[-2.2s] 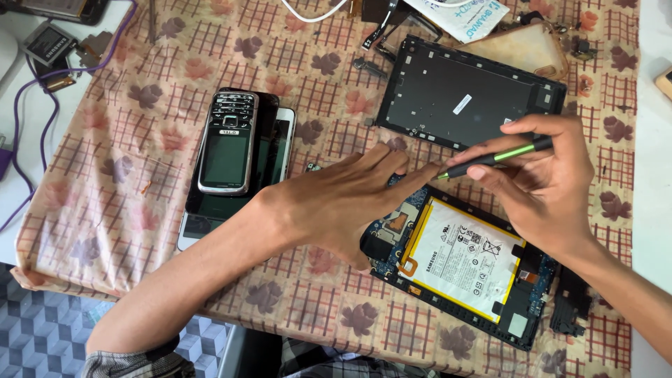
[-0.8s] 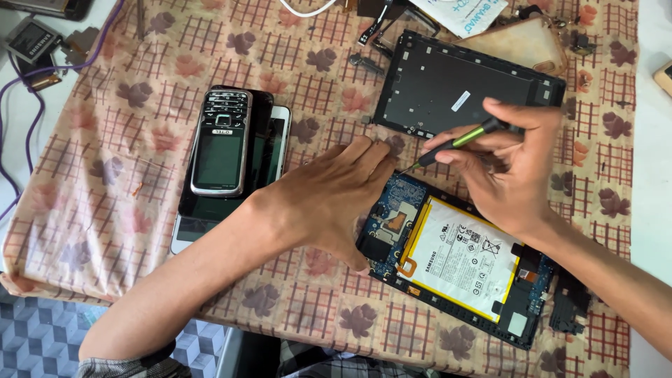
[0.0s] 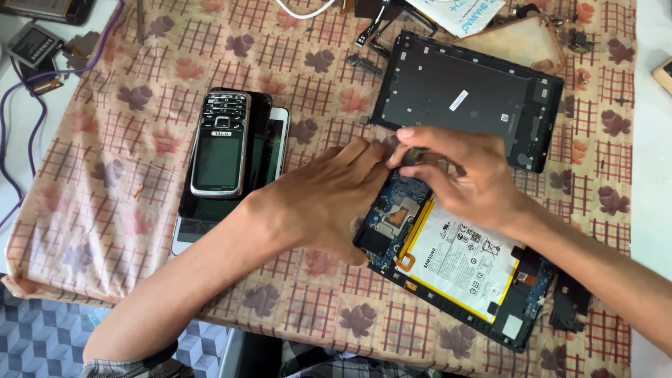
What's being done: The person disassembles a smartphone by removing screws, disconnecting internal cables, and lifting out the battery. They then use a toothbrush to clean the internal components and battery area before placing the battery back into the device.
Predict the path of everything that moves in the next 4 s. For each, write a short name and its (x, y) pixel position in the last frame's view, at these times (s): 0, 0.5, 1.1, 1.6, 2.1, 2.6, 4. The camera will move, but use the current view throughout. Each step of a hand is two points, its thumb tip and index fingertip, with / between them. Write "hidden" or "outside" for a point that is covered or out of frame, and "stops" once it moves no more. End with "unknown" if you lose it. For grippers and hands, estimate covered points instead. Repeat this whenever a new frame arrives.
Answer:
green and black screwdriver: (413, 156) (440, 157) (466, 164) (519, 152) (531, 169) (537, 180) (541, 181)
left hand: (350, 266)/(384, 161) (352, 268)/(387, 155) (352, 269)/(387, 159) (353, 269)/(416, 171) (355, 271)/(415, 170) (363, 271)/(412, 175) (348, 267)/(417, 176)
right hand: (405, 167)/(404, 132) (427, 173)/(466, 118) (445, 179)/(496, 131) (498, 163)/(558, 106) (536, 185)/(530, 150) (520, 190)/(526, 163) (415, 290)/(403, 238)

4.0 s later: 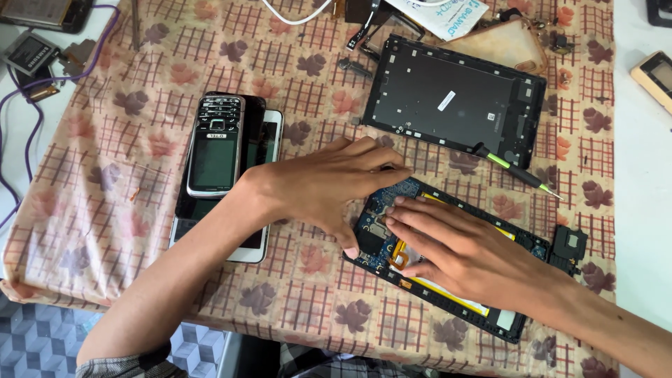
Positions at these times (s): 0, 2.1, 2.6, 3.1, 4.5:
left hand: (341, 260)/(405, 170) (347, 264)/(401, 167) (347, 264)/(401, 169) (347, 263)/(401, 168) (333, 272)/(403, 176)

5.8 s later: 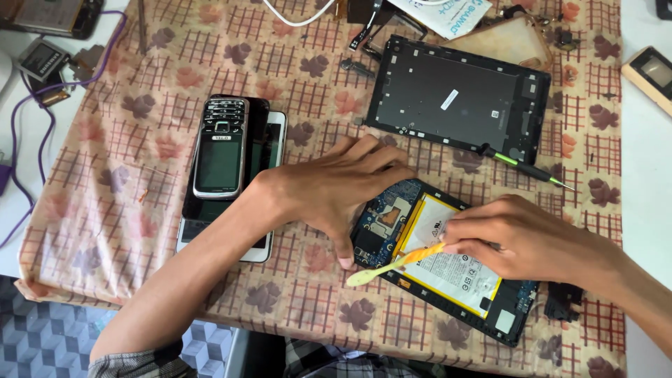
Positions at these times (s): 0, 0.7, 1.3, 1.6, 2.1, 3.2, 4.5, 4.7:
yellow and orange toothbrush: (425, 253) (425, 227) (435, 185) (435, 180) (440, 174) (435, 178) (468, 218) (455, 202)
left hand: (331, 265)/(407, 178) (331, 262)/(409, 171) (333, 261)/(417, 164) (333, 263)/(417, 165) (330, 261)/(412, 169) (327, 262)/(409, 171) (328, 265)/(397, 166) (328, 266)/(398, 170)
right hand: (465, 248)/(456, 248) (466, 198)/(457, 204) (461, 163)/(457, 169) (461, 161)/(457, 165) (459, 165)/(454, 168) (457, 162)/(449, 168) (517, 231)/(499, 219) (514, 216)/(489, 205)

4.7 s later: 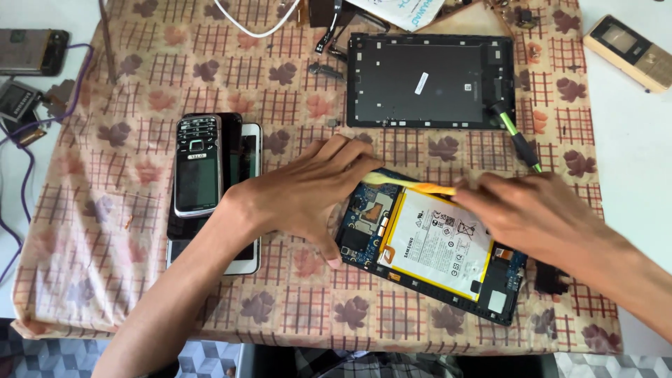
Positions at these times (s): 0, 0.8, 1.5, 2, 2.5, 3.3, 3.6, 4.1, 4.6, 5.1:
yellow and orange toothbrush: (439, 190) (433, 189) (465, 203) (453, 201) (452, 189) (463, 203) (448, 197) (457, 190) (453, 183) (465, 186)
left hand: (320, 267)/(378, 165) (323, 266)/(372, 164) (321, 267)/(379, 155) (320, 264)/(384, 154) (319, 265)/(388, 158) (321, 264)/(390, 155) (324, 262)/(388, 157) (322, 261)/(388, 161) (323, 264)/(381, 175) (326, 264)/(378, 171)
right hand: (497, 197)/(472, 189) (505, 201)/(461, 187) (519, 221)/(493, 204) (493, 222)/(480, 210) (483, 198)/(464, 188) (498, 212)/(483, 204) (485, 209)/(479, 206) (492, 200)/(473, 189) (484, 191)/(471, 186) (503, 195)/(492, 190)

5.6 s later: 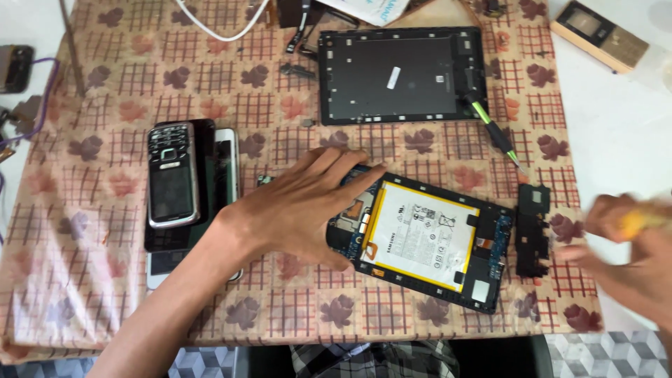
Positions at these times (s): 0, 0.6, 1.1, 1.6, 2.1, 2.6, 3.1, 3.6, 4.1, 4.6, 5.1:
yellow and orange toothbrush: (635, 220) (514, 286) (486, 284) (473, 302) (476, 308) (467, 289) (570, 260) (529, 269) (500, 260) (499, 249) (485, 223)
opened tablet with white battery: (416, 237) (411, 233) (408, 230) (410, 226) (403, 226) (403, 226) (401, 228) (404, 227) (400, 229) stops
left hand: (332, 276)/(377, 167) (330, 275)/(375, 169) (330, 274)/(374, 168) (337, 272)/(371, 163) (341, 284)/(363, 166) (348, 290)/(364, 177) (363, 305)/(393, 183) (367, 297)/(390, 178) (371, 296)/(382, 179) (373, 292)/(377, 181) (370, 296)/(377, 183)
right hand: (565, 238)/(574, 235) (523, 261)/(503, 244) (521, 258)/(504, 249) (521, 282)/(505, 263) (509, 271)/(506, 262) (510, 259)/(502, 255) (558, 266)/(572, 262) (559, 314)/(548, 271) (533, 312)/(522, 258) (530, 310)/(520, 253) (518, 286)/(501, 227)

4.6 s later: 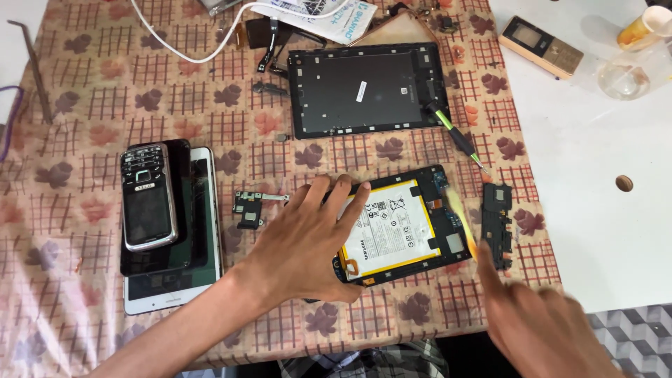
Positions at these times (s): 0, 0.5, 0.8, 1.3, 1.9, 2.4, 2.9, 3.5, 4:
yellow and orange toothbrush: (472, 247) (458, 223) (478, 260) (467, 199) (429, 242) (358, 189) (364, 205) (371, 209) (380, 218)
opened tablet with white battery: (378, 231) (374, 232) (377, 230) (377, 241) (372, 253) (375, 256) (375, 259) (389, 260) (389, 260)
left hand: (356, 294)/(355, 187) (353, 299)/(355, 188) (352, 297)/(355, 187) (330, 297)/(371, 192) (269, 288)/(332, 183) (288, 246)/(321, 179) (282, 281)/(339, 188) (297, 308)/(346, 196) (295, 306)/(348, 198)
right hand: (505, 303)/(492, 250) (492, 281)/(473, 225) (510, 310)/(497, 255) (484, 215)/(476, 203) (431, 250)/(443, 241) (388, 176)/(361, 187) (397, 181)/(368, 195) (398, 186)/(376, 201) (399, 206)/(388, 211)

